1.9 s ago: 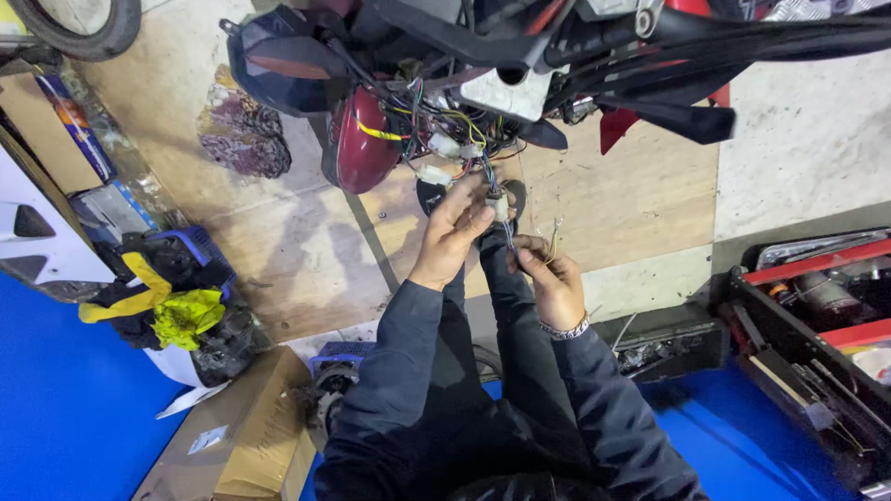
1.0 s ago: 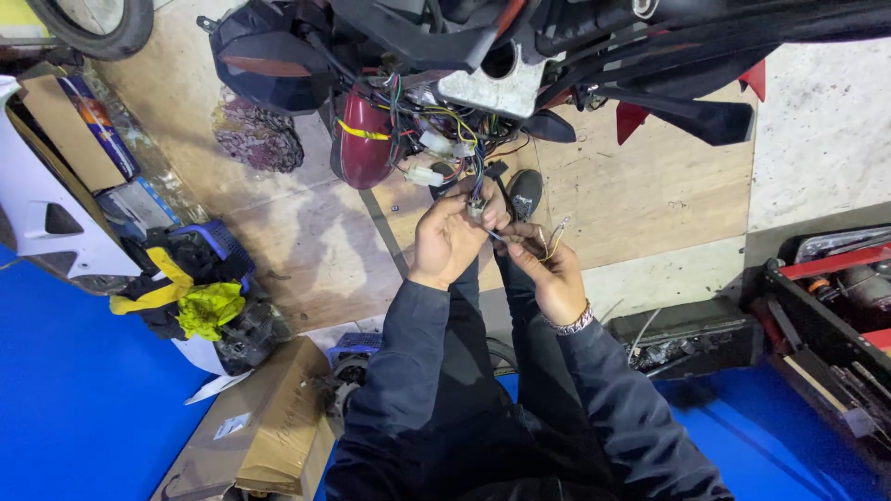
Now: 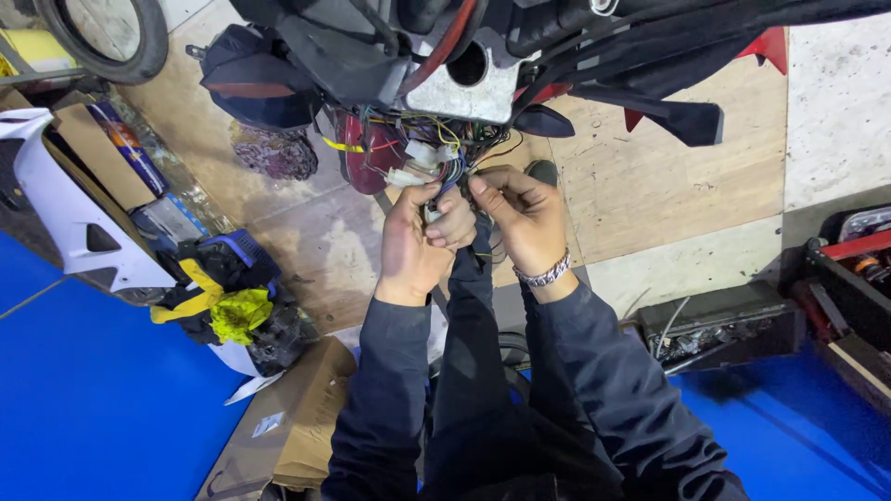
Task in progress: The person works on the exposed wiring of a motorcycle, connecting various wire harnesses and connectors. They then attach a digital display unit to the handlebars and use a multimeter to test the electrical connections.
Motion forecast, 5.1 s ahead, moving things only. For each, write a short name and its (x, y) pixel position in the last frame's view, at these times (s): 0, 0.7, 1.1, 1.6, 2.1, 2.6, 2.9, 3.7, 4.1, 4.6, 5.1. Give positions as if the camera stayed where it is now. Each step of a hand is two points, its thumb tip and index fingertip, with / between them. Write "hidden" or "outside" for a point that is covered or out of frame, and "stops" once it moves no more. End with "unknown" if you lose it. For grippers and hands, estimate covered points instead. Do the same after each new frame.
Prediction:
white connector with loose wires: (434, 213) hidden hidden (457, 217) (456, 220) (500, 204) (505, 202) (499, 203) (507, 200) stops
red connector with wires: hidden hidden hidden hidden hidden hidden (474, 192) (470, 210) (472, 212) (470, 214) (441, 205)
left hand: (436, 186)/(438, 208) (449, 189)/(456, 204) (457, 178)/(459, 180) (454, 203)/(462, 198) (449, 212)/(454, 189) (459, 198)/(438, 166) (475, 205)/(467, 182) (485, 222)/(459, 203) (470, 247)/(461, 212) (473, 243)/(455, 214) (425, 221)/(416, 203)
right hand: (474, 185)/(473, 187) (474, 176)/(474, 186) (466, 195)/(473, 195) (488, 196)/(500, 164) (495, 213)/(503, 188) (494, 217)/(498, 195) (482, 216)/(494, 184) (472, 208)/(482, 216) (483, 209)/(494, 220) (475, 210)/(486, 219) (504, 212)/(501, 206)

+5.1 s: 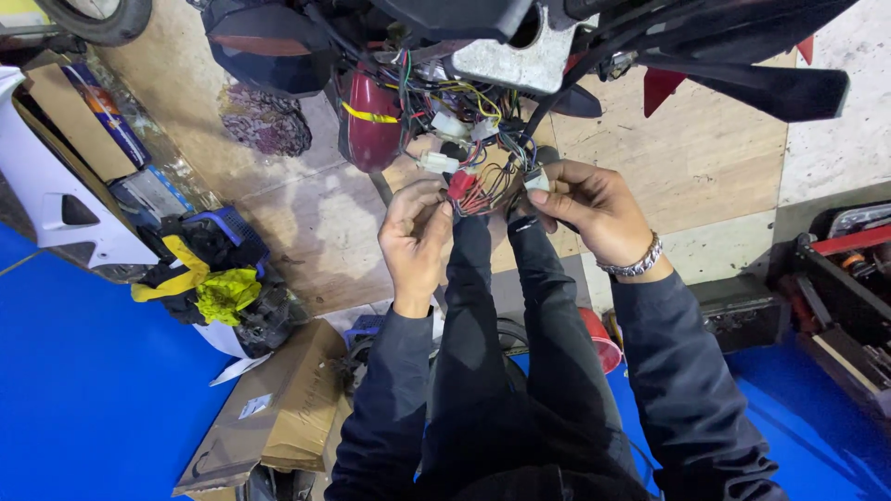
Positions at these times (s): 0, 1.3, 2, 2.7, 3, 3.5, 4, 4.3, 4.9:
white connector with loose wires: (536, 181) (522, 199) (517, 204) (519, 203) (530, 194) (531, 193) (534, 191) stops
red connector with wires: (461, 185) (477, 191) (481, 193) (486, 187) (485, 189) (489, 188) (492, 194) stops
left hand: (444, 202)/(435, 182) (475, 210)/(466, 195) (478, 211)/(468, 196) (489, 205)/(478, 186) (488, 206)/(475, 188) (501, 198)/(480, 164) (488, 202)/(485, 174) (493, 204)/(496, 175) (482, 203)/(489, 186)
right hand: (532, 194)/(528, 188) (528, 206)/(508, 196) (528, 242)/(510, 202) (526, 239)/(510, 200) (538, 218)/(524, 184) (536, 218)/(523, 184) (533, 216)/(524, 180) (531, 213)/(523, 184) (535, 215)/(529, 186)

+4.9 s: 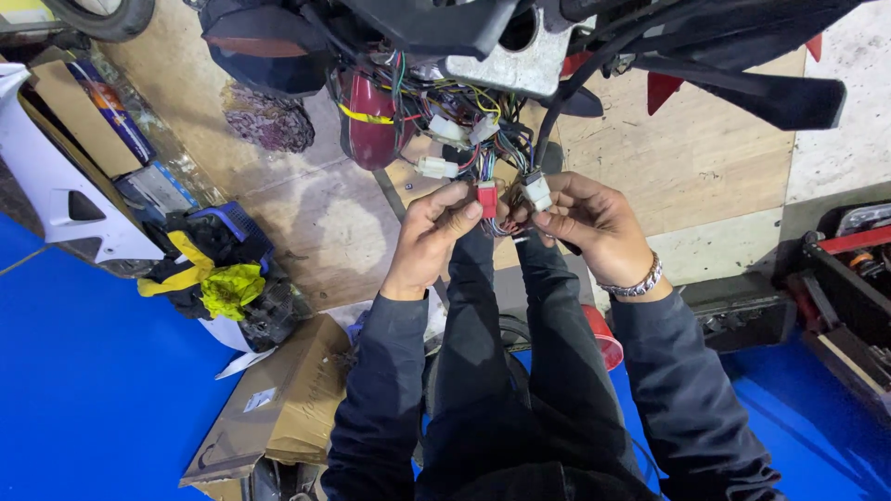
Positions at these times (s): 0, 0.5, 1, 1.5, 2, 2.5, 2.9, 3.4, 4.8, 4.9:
red connector with wires: (487, 200) (494, 198) (497, 201) (498, 198) (503, 200) (502, 199) (503, 197) (467, 191) (484, 196) (484, 197)
left hand: (479, 204)/(486, 186) (489, 203)/(494, 189) (487, 214)/(490, 191) (505, 213)/(490, 180) (492, 204)/(493, 181) (498, 230)/(488, 176) (494, 223)/(483, 187) (452, 207)/(442, 191) (504, 227)/(495, 209) (494, 221)/(483, 208)
right hand: (532, 216)/(527, 187) (513, 244)/(524, 187) (525, 224)/(528, 188) (521, 234)/(528, 190) (509, 236)/(516, 195) (510, 233)/(515, 198) (513, 228)/(514, 198) (543, 226)/(558, 176) (528, 216)/(530, 205) (532, 217)/(532, 208)

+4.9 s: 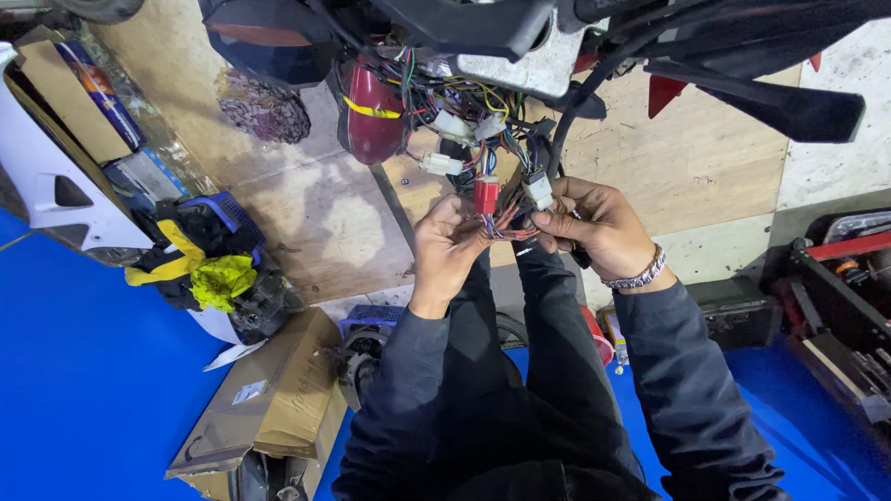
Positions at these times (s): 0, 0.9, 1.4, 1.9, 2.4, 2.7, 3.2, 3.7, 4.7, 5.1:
white connector with loose wires: (540, 192) (538, 193) (538, 192) (536, 194) (534, 197) (535, 196) (537, 191) (534, 187) (525, 188) (517, 190)
red connector with wires: (486, 196) (486, 196) (486, 197) (482, 195) (488, 172) (488, 172) (488, 172) (488, 172) hidden hidden
left hand: (494, 221)/(483, 208) (497, 237)/(484, 218) (497, 237)/(484, 227) (492, 234)/(477, 224) (512, 247)/(520, 234) (522, 246)/(528, 242) (551, 242)/(539, 234) (553, 243)/(552, 228) (527, 229)/(529, 223) (503, 227)/(499, 214)
right hand: (533, 219)/(533, 209) (529, 218)/(529, 210) (544, 219)/(541, 192) (570, 207)/(541, 192) (573, 254)/(540, 196) (572, 256)/(549, 184) (583, 256)/(642, 190) (563, 265)/(628, 189) (549, 253)/(547, 202) (523, 241)/(519, 229)

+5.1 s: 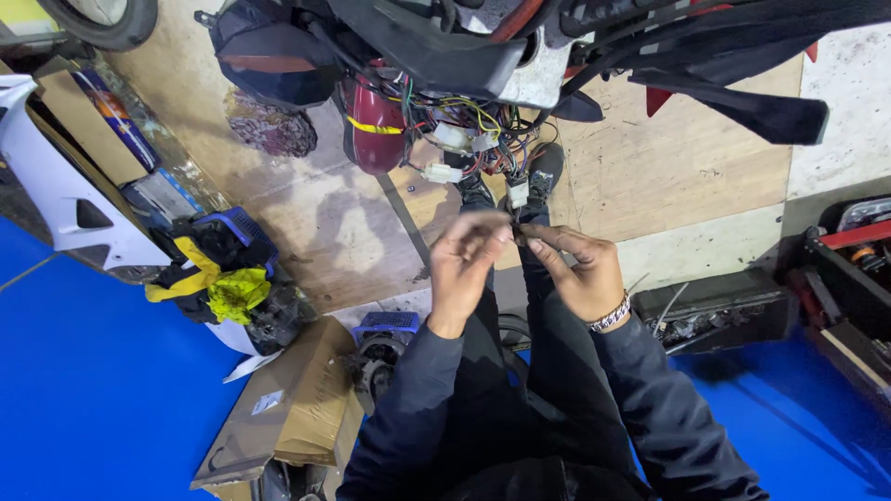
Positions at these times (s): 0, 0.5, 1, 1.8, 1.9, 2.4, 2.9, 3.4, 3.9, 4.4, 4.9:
red connector with wires: hidden (493, 187) (496, 194) (497, 208) (495, 210) (499, 210) (503, 205) (504, 204) (505, 202) (501, 204) (487, 201)
left hand: (505, 231)/(501, 219) (498, 198)/(489, 184) (501, 206)/(491, 181) (492, 221)/(495, 205) (492, 221)/(498, 199) (497, 216)/(505, 196) (504, 213)/(508, 202) (515, 214)/(512, 204) (526, 210)/(517, 197) (506, 219)/(504, 201) (488, 210)/(491, 203)
right hand: (525, 243)/(522, 233) (519, 246)/(511, 231) (507, 245)/(510, 239) (510, 247)/(512, 242) (512, 247)/(517, 243) (508, 259)/(511, 253) (502, 251)/(509, 244) (507, 243)/(512, 236) (515, 247)/(516, 244) (510, 244)/(511, 241) (523, 254)/(529, 245)

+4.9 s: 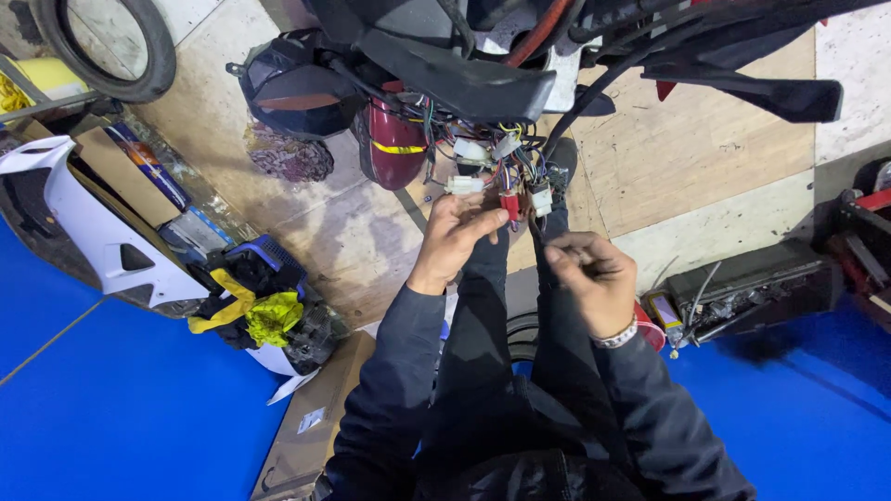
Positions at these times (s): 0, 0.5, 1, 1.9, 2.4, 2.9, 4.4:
white connector with loose wires: (540, 202) (543, 201) (540, 202) (546, 203) (556, 201) (558, 200) (541, 182)
left hand: (510, 214)/(512, 207) (502, 209)/(503, 201) (503, 211)/(503, 201) (508, 213)/(507, 198) (506, 218)/(505, 198) (510, 221)/(509, 199) (507, 205)/(499, 164)
right hand: (549, 253)/(554, 244) (605, 248)/(591, 233) (590, 254)/(571, 221) (559, 241)/(554, 228) (574, 232)/(570, 220) (575, 235)/(570, 221) (512, 196)/(524, 184)

